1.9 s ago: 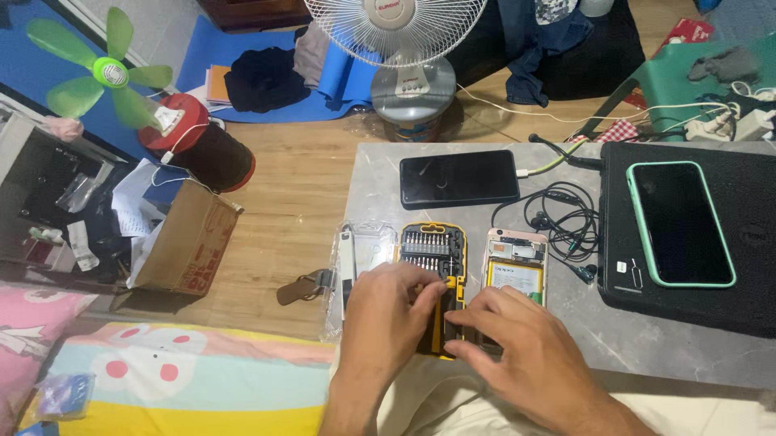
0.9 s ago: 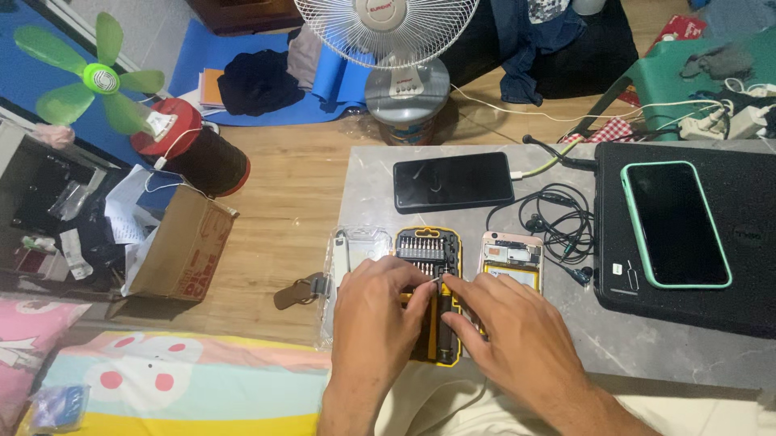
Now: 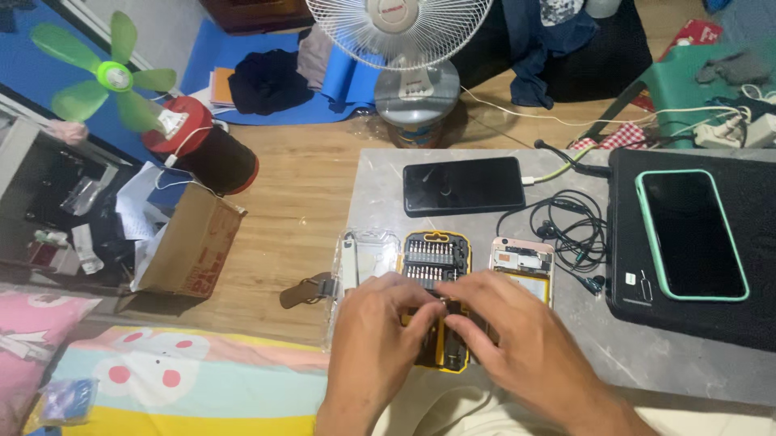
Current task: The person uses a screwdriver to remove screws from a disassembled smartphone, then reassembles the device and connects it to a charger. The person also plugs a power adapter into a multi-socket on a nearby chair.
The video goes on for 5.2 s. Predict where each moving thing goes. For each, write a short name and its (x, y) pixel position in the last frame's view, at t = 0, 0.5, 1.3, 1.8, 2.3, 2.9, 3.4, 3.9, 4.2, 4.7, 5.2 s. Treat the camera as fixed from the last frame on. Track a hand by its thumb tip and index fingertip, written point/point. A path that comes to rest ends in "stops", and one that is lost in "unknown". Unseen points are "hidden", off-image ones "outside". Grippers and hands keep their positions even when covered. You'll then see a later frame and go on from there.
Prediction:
left hand: (436, 308)/(427, 305) (423, 287)/(418, 279) (423, 255)/(408, 246) (426, 255)/(410, 247) (423, 264)/(413, 257) (420, 265)/(412, 243) (417, 262)/(409, 255) (406, 265)/(408, 250) (396, 272)/(409, 253) (398, 273)/(408, 256) (397, 269)/(397, 255)
right hand: (454, 325)/(447, 290) (453, 286)/(444, 265) (483, 263)/(455, 241) (474, 249)/(460, 243) (476, 241)/(463, 240) (445, 220)/(432, 220) (426, 236)/(423, 234) (427, 247)/(420, 242) (440, 258)/(423, 248) (437, 259)/(429, 250) (441, 258)/(423, 245)

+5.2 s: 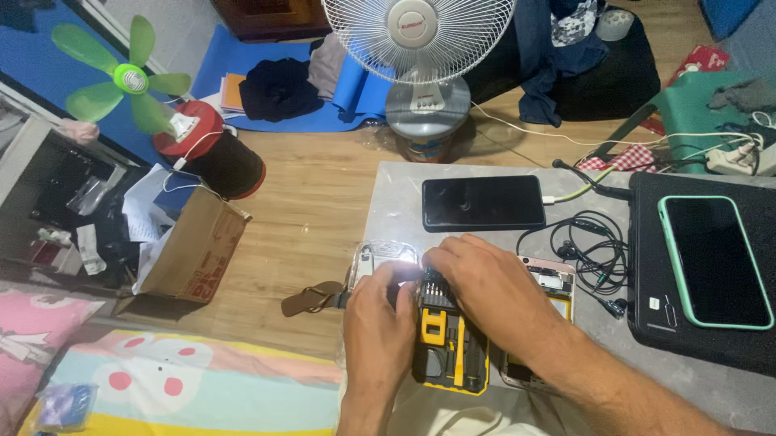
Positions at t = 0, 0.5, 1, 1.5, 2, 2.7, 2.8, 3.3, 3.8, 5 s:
left hand: (407, 288)/(407, 273) (414, 286)/(397, 264) (413, 287)/(398, 263) (409, 286)/(399, 267) (408, 291)/(406, 267) (421, 300)/(432, 264) (420, 298)/(425, 262) (425, 280)/(417, 255) (427, 284)/(415, 260) (426, 274)/(419, 262)
right hand: (452, 279)/(435, 265) (441, 284)/(434, 272) (441, 279)/(435, 268) (434, 278)/(426, 251) (526, 296)/(529, 283) (554, 338)/(561, 325) (540, 344)/(538, 312) (470, 287)/(470, 261) (467, 286)/(466, 276) (466, 279)/(464, 271)

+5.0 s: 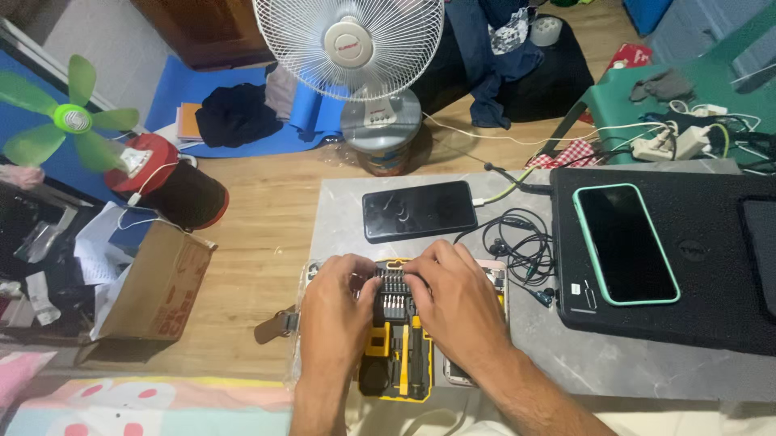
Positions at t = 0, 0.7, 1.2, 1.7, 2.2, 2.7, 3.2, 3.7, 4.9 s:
left hand: (375, 280)/(367, 269) (376, 278)/(371, 274) (366, 286)/(362, 273) (369, 291)/(358, 260) (361, 286)/(360, 280) (369, 282)/(367, 276) (367, 285)/(364, 281) (361, 282)/(359, 278) (374, 296)/(354, 287)
right hand: (410, 280)/(410, 273) (408, 278)/(412, 276) (422, 271)/(418, 268) (410, 293)/(418, 285) (415, 295)/(413, 275) (415, 294)/(412, 277) (412, 294)/(411, 279) (395, 298)/(390, 274) (367, 287)/(370, 277)

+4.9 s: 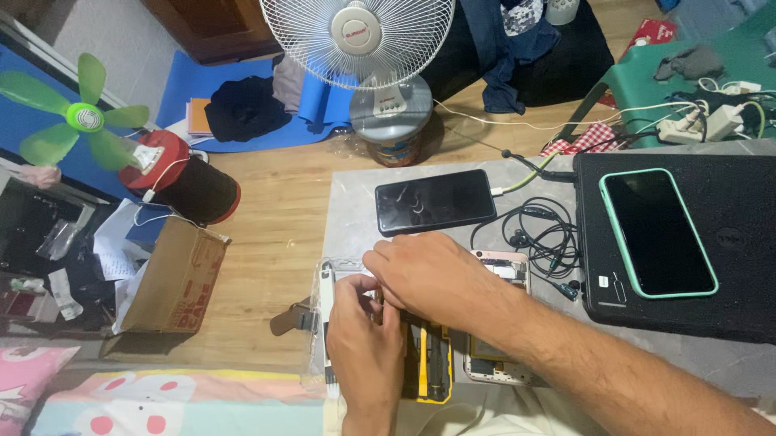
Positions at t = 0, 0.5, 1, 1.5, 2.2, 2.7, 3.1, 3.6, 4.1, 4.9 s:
left hand: (391, 293)/(370, 284) (390, 290)/(369, 283) (393, 291)/(369, 281) (375, 284)/(376, 280) (383, 280)/(380, 278) (363, 285)/(369, 268) (383, 289)/(378, 278) (388, 291)/(379, 276) (386, 289)/(379, 279) (390, 279)/(370, 248)
right hand: (384, 284)/(387, 273) (383, 285)/(385, 272) (391, 286)/(387, 273) (413, 293)/(402, 266) (413, 292)/(406, 263) (412, 293)/(405, 264) (412, 294)/(408, 265) (411, 293)/(409, 265) (412, 290)/(409, 262) (430, 285)/(425, 249)

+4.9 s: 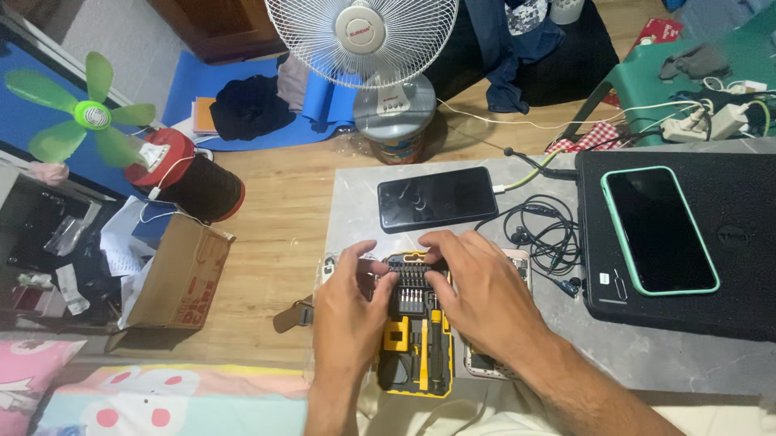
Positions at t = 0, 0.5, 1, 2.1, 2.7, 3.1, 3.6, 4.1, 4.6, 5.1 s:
white and rose-gold smartphone with exposed battery: (515, 274) (515, 274) (515, 274) (515, 274) (567, 294) (567, 298) (556, 300) (543, 320) (547, 319) (563, 311)
left hand: (393, 274)/(373, 243) (394, 273)/(372, 244) (419, 290)/(403, 256) (520, 334)/(478, 270) (559, 319)/(494, 232) (556, 320)/(492, 231) (539, 298)/(480, 239) (493, 294)/(482, 265) (498, 275)/(493, 266) (505, 277)/(510, 263)
right hand: (433, 280)/(428, 245) (440, 269)/(434, 238) (471, 295)/(474, 267) (618, 316)/(636, 288) (623, 329)/(630, 292) (599, 345)/(603, 306) (586, 345)/(583, 300) (580, 345)/(571, 300) (583, 349)/(572, 303) (571, 343)/(562, 297)

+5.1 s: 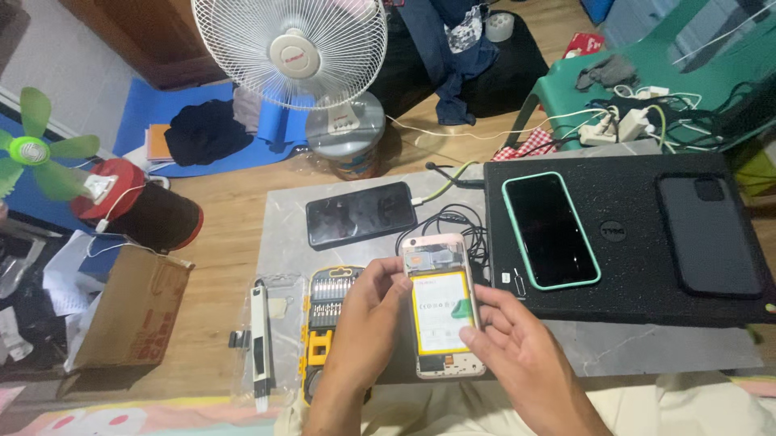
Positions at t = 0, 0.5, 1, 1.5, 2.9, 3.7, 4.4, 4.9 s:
white and rose-gold smartphone with exposed battery: (441, 306) (430, 282) (414, 271) (409, 288) (419, 296) (396, 302) (407, 299) (419, 305)
left hand: (407, 280)/(415, 266) (431, 283)/(403, 246) (433, 282)/(418, 246) (393, 282)/(427, 296) (413, 304)/(444, 280) (395, 305)/(405, 280) (413, 307)/(393, 263) (422, 314)/(406, 269)
right hand: (468, 336)/(467, 294) (449, 317)/(452, 273) (430, 325)/(432, 268) (423, 324)/(417, 279) (444, 268)/(446, 232) (470, 254)/(462, 228) (466, 246)/(462, 232) (479, 212)/(470, 206)

